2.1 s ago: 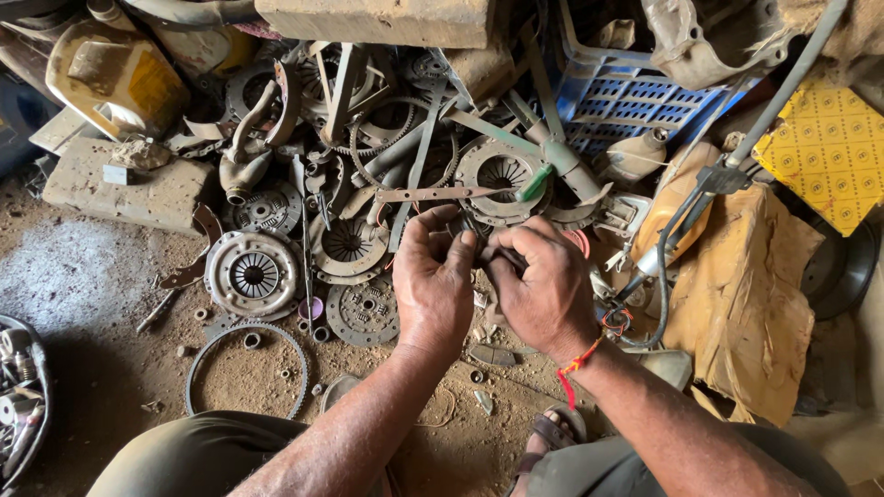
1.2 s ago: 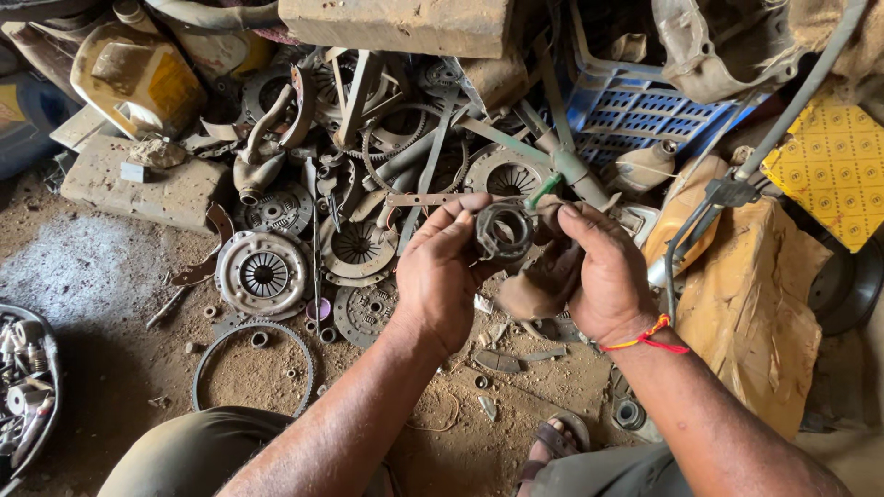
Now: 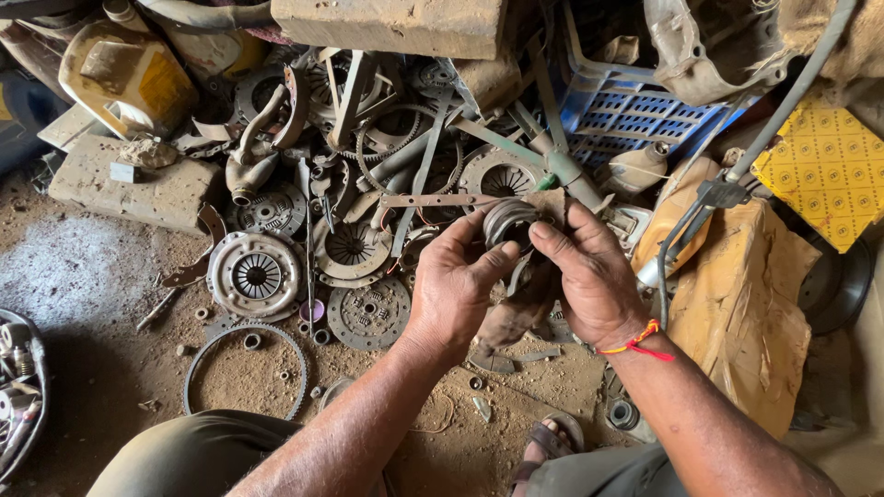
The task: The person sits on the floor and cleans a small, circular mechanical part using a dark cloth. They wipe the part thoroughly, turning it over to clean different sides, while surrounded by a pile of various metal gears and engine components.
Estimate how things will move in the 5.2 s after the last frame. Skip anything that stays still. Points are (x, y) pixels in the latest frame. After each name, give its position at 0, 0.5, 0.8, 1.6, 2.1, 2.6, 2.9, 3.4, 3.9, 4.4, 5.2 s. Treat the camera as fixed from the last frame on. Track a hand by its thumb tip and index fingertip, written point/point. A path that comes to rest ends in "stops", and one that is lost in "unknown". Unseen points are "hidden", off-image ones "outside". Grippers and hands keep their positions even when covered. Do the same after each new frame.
small round metal bearing: (511, 226) (507, 229) (507, 230) (496, 239) (496, 244) (502, 254) (506, 260) (503, 254) (504, 250) (502, 250) (517, 231)
dark brown cloth: (525, 290) (524, 287) (526, 291) (533, 289) (527, 296) (527, 299) (532, 307) (526, 299) (531, 303) (543, 307) (569, 305)
left hand: (516, 246)/(507, 210) (506, 243)/(506, 215) (504, 243)/(503, 216) (471, 233)/(484, 225) (467, 226)/(485, 229) (480, 232)/(496, 233) (496, 238)/(503, 241) (495, 234)/(500, 228) (514, 249)/(506, 227) (516, 260)/(512, 233) (495, 229)/(510, 200)
right hand: (540, 228)/(525, 202) (530, 229)/(520, 209) (529, 231)/(521, 209) (556, 213)/(533, 212) (546, 220)/(535, 218) (537, 228)/(530, 232) (531, 237)/(526, 235) (525, 235)/(523, 229) (538, 238)/(538, 236) (538, 252)/(529, 245) (549, 251)/(546, 253)

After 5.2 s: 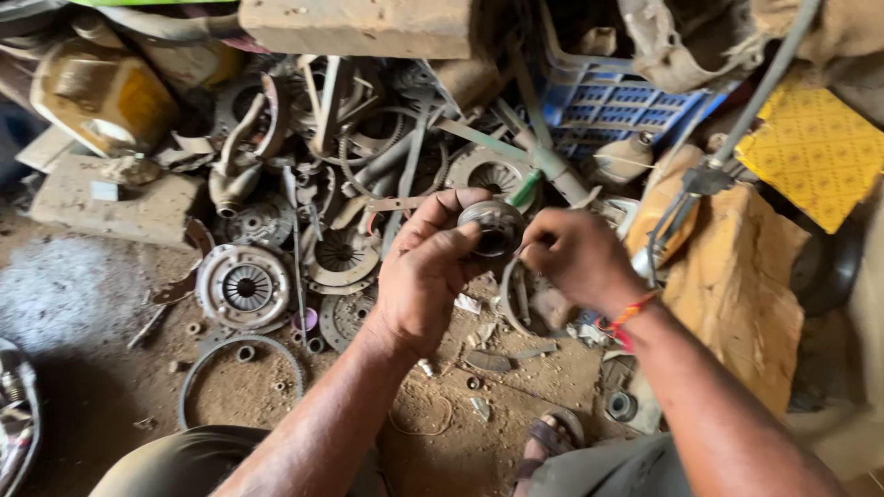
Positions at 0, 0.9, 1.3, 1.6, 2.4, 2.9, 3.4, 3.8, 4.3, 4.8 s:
small round metal bearing: (492, 229) (484, 273) (455, 250) (477, 257) (456, 258) (479, 274) (452, 250) (440, 248) (441, 240) (455, 249)
dark brown cloth: (552, 300) (518, 313) (490, 305) (502, 311) (487, 285) (506, 294) (491, 339) (547, 260) (476, 289) (504, 261)
left hand: (469, 228)/(483, 199) (472, 252)/(496, 244) (426, 220)/(465, 212) (461, 225)/(474, 228) (435, 216)/(451, 230) (466, 236)/(478, 248) (422, 214)/(442, 234) (412, 218)/(450, 231) (421, 205)/(460, 233) (430, 219)/(457, 239)
right hand: (529, 246)/(527, 249) (491, 245)/(494, 240) (492, 242)/(489, 237) (514, 233)/(505, 226) (475, 274)/(474, 269) (489, 235)/(495, 235) (484, 257)/(484, 256) (629, 173)/(607, 177) (505, 244)/(489, 242) (538, 207)/(518, 215)

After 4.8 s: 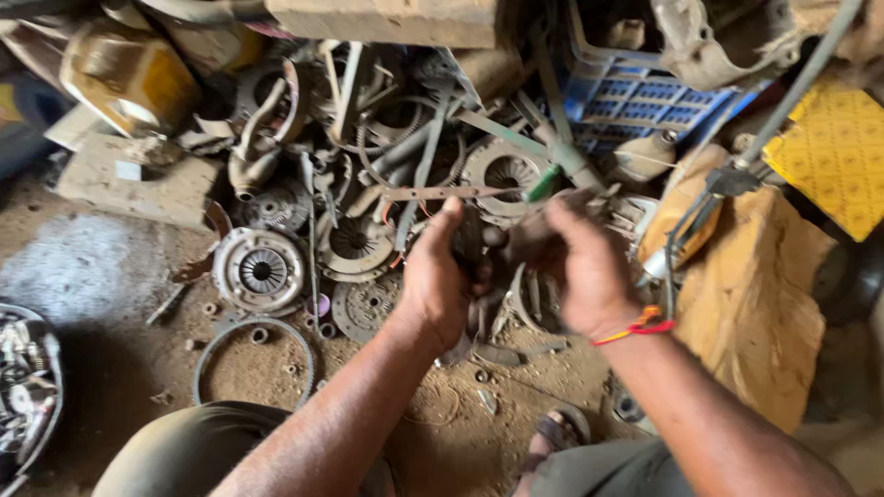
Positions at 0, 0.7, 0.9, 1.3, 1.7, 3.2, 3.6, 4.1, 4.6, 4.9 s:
small round metal bearing: (470, 242) (493, 285) (485, 280) (453, 244) (448, 242) hidden hidden (522, 250) (491, 231) (517, 243)
dark brown cloth: (519, 255) (532, 265) (536, 261) (511, 250) (528, 249) (498, 277) (503, 270) (548, 235) (524, 255) (551, 242)
left hand: (445, 210)/(472, 232) (502, 252)/(509, 230) (498, 239)/(492, 250) (454, 200)/(458, 207) (445, 193)/(450, 199) (453, 232)/(473, 243) (453, 230)/(474, 242) (546, 267)/(504, 209) (502, 232)/(480, 201) (538, 254)/(508, 197)
right hand: (556, 201)/(535, 209) (572, 192)/(545, 183) (568, 194)/(552, 189) (555, 198)/(535, 192) (568, 214)/(538, 221) (499, 278)/(470, 279) (500, 283)/(477, 279) (542, 225)/(530, 229) (527, 232)/(520, 228) (540, 229)/(516, 241)

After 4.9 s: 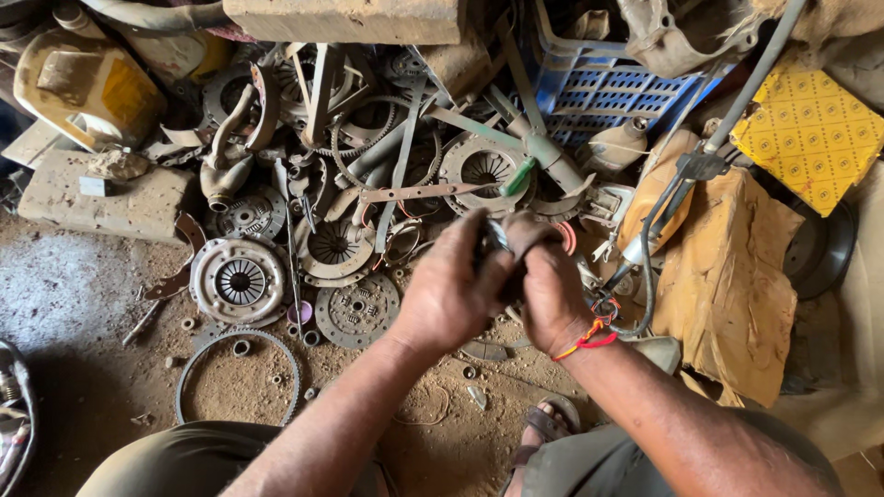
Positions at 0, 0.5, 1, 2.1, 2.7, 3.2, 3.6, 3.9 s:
small round metal bearing: (493, 240) (477, 233) (503, 252) (500, 256) (517, 197) (496, 214) stops
dark brown cloth: (528, 237) (510, 236) (527, 228) (518, 235) (528, 236) (511, 248) (508, 256) (507, 256)
left hand: (514, 250)/(482, 194) (481, 251)/(457, 221) (514, 272)/(486, 210) (511, 277)/(479, 215) (359, 210)/(332, 184) (334, 230)/(307, 185) (363, 225)/(331, 174) (433, 193)/(411, 135)
right hand: (516, 225)/(493, 238) (511, 213)/(486, 229) (520, 216)/(499, 233) (516, 213)/(494, 230) (541, 182)/(527, 204) (530, 196)/(527, 207) (530, 197)/(517, 196) (529, 193)/(511, 203)

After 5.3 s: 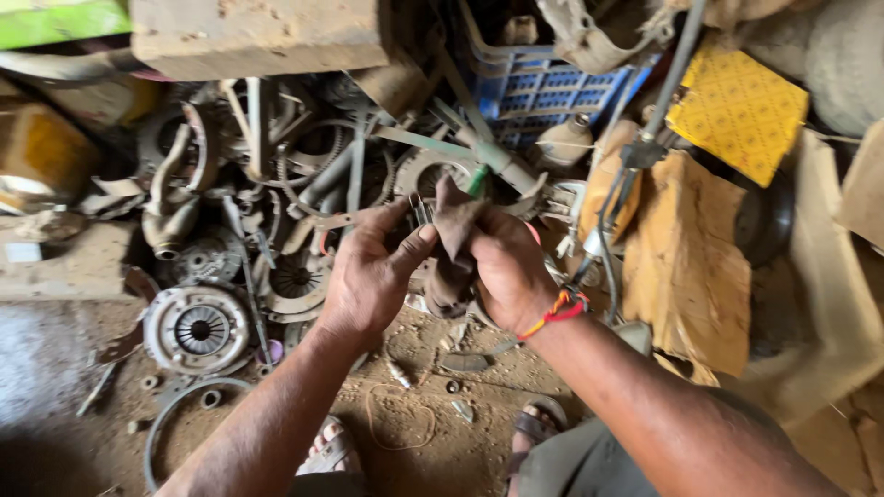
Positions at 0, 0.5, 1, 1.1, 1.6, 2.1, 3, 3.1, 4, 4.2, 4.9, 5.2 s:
small round metal bearing: (420, 221) (419, 243) (405, 239) (397, 241) (395, 223) (419, 225) (421, 226) (423, 244) (412, 254) (405, 234) (406, 260) (403, 262)
dark brown cloth: (453, 242) (448, 241) (442, 237) (434, 240) (412, 263) (448, 239) (457, 236) (462, 224) (463, 224) (442, 236) (448, 248) (442, 248)
left hand: (439, 232)/(414, 195) (414, 218)/(422, 227) (390, 206)/(418, 228) (386, 204)/(415, 231) (372, 190)/(401, 211) (418, 227)/(424, 223) (424, 240)/(413, 182) (409, 216)/(404, 190) (417, 226)/(415, 212) (413, 239)/(412, 197) (409, 215)/(421, 233) (412, 224)/(414, 261)
right hand: (451, 221)/(439, 209) (454, 233)/(444, 211) (445, 250)/(430, 219) (434, 260)/(420, 235) (423, 307)/(409, 269) (423, 326)/(409, 307) (418, 324)/(417, 304) (405, 328)/(426, 300) (435, 324)/(428, 302) (403, 345)/(400, 314) (434, 320)/(430, 310) (426, 326)/(416, 303)

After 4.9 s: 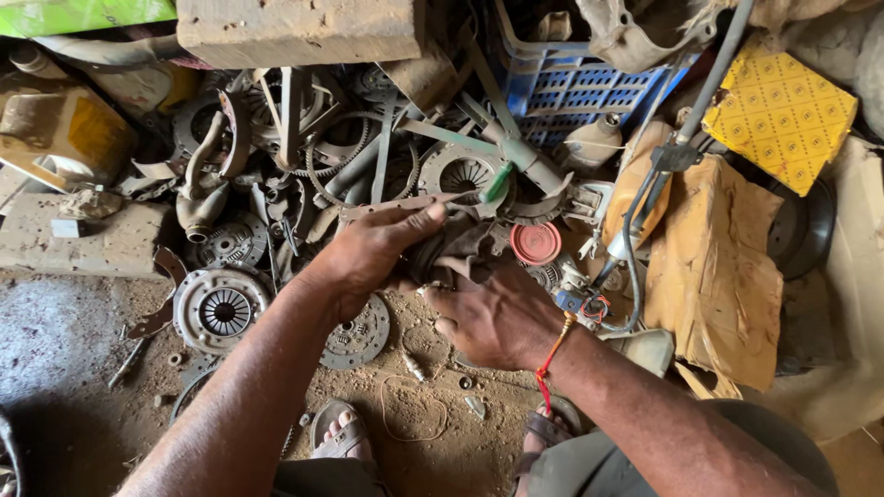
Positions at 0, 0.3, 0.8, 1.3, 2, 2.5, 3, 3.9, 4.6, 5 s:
small round metal bearing: (428, 251) (426, 252) (453, 231) (439, 251) (444, 253) (462, 237) (446, 237) (422, 225) (443, 248) (438, 230)
dark brown cloth: (471, 242) (466, 240) (467, 268) (473, 234) (517, 198) (466, 278) (484, 237) (484, 204) (471, 291) (441, 310)
left hand: (435, 205)/(444, 225) (437, 215)/(437, 252) (450, 243)/(454, 200) (444, 238)/(451, 222) (426, 204)/(431, 237) (454, 247)/(453, 194) (455, 235)/(454, 223) (426, 261)/(426, 156) (466, 277)/(460, 179) (462, 267)/(454, 187)
right hand: (453, 313)/(450, 302) (446, 318)/(437, 294) (441, 312)/(428, 310) (437, 332)/(433, 307) (453, 328)/(447, 305) (446, 313)/(432, 314) (439, 336)/(430, 304) (517, 218)/(495, 235) (497, 253)/(460, 284) (554, 191)/(486, 246)

